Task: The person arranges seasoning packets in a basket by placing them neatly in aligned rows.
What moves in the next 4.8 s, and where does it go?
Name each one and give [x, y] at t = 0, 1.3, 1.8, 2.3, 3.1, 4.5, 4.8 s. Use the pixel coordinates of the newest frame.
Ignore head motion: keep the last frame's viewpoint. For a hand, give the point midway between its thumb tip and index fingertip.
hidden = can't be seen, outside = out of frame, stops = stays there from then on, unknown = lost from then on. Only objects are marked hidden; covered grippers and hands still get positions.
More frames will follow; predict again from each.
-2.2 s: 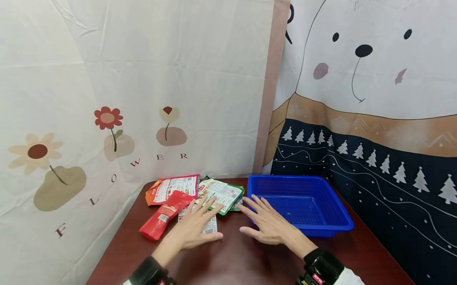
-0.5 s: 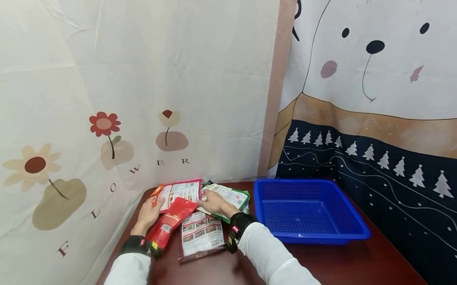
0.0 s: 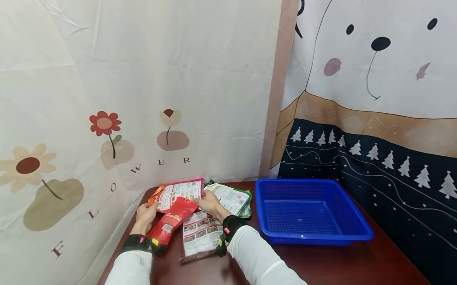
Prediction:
red and orange seasoning packet: [178, 193] [181, 179] [194, 170] [219, 181] [239, 190] [247, 204] [245, 201]
narrow red packet: [171, 224] [171, 231] [173, 228] [165, 248] stops
left hand: [151, 206] [161, 191] [170, 176] [194, 181] [220, 187] [231, 198] [230, 194]
right hand: [198, 197] [202, 187] [215, 186] [239, 211] [256, 237] [262, 225] [259, 223]

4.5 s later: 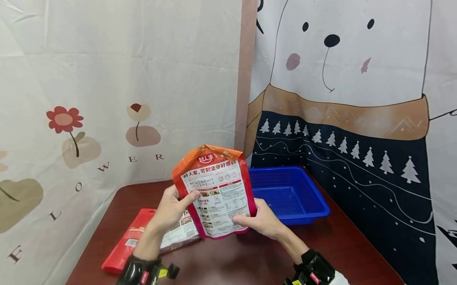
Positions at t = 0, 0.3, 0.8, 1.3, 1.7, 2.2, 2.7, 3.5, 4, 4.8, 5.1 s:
red and orange seasoning packet: [216, 192] [213, 190] [222, 176] [228, 171] [228, 165] [228, 161] [225, 163] [221, 177] [229, 183] [233, 187] [235, 189]
left hand: [201, 189] [200, 185] [191, 171] [215, 169] [231, 162] [226, 162] [217, 158] [205, 159] [215, 163] [218, 166] [220, 166]
right hand: [231, 212] [229, 210] [232, 199] [237, 192] [243, 184] [239, 187] [227, 195] [249, 171] [243, 179] stops

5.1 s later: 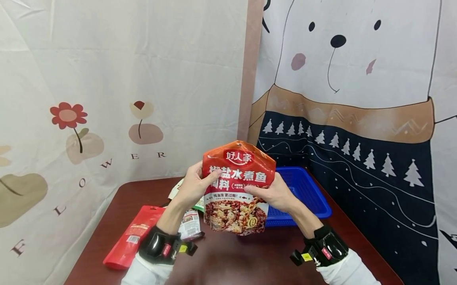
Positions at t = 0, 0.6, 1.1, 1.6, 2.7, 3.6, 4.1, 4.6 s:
red and orange seasoning packet: [238, 188] [259, 187] [284, 178] [303, 168] [302, 172] [296, 179] stops
blue plastic basket: [282, 197] [282, 197] [282, 197] [277, 197] [269, 200] stops
left hand: [223, 166] [218, 174] [228, 189] [232, 195] [226, 202] stops
right hand: [247, 179] [270, 179] [296, 174] [313, 165] [310, 175] [303, 181] [302, 184] [303, 186]

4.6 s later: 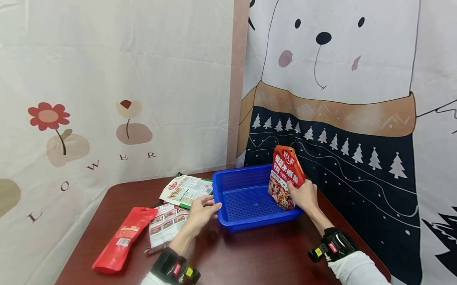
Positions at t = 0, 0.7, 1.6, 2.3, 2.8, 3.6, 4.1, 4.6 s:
left hand: [219, 201] [219, 201] [212, 203] [180, 219] [162, 217] [152, 200] [161, 192] [163, 190]
right hand: [295, 182] [297, 175] [286, 185] [245, 203] [226, 206] [191, 204] [187, 206] [192, 205]

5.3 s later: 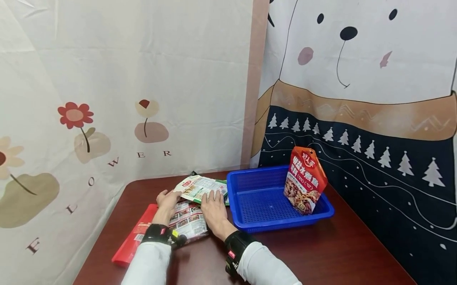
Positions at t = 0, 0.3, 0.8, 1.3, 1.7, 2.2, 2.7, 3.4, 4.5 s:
white and green soup packet: [201, 189] [201, 189] [196, 190] [183, 189] [185, 191] [200, 195] [216, 195] [220, 198] [222, 192]
left hand: [173, 192] [184, 191] [184, 190] [174, 186] [177, 183] [190, 188] [204, 188] [209, 191] [208, 180]
right hand: [208, 199] [207, 199] [201, 202] [191, 211] [199, 202] [228, 188] [236, 203] [237, 211] [234, 208]

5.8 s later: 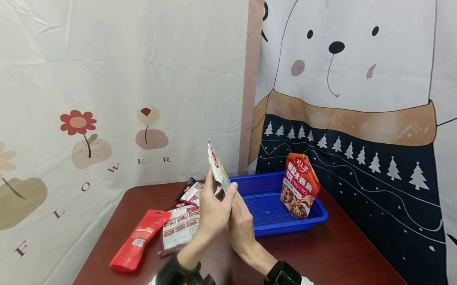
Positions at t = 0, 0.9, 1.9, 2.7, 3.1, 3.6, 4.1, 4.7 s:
white and green soup packet: [219, 171] [221, 170] [220, 180] [229, 188] [231, 192] [230, 195] [240, 190] [273, 175]
left hand: [226, 172] [220, 173] [210, 171] [217, 176] [219, 179] [219, 181] [217, 174] [221, 192]
right hand: [227, 199] [226, 199] [246, 174] [241, 184] [241, 186] [241, 188] [250, 183] [282, 169]

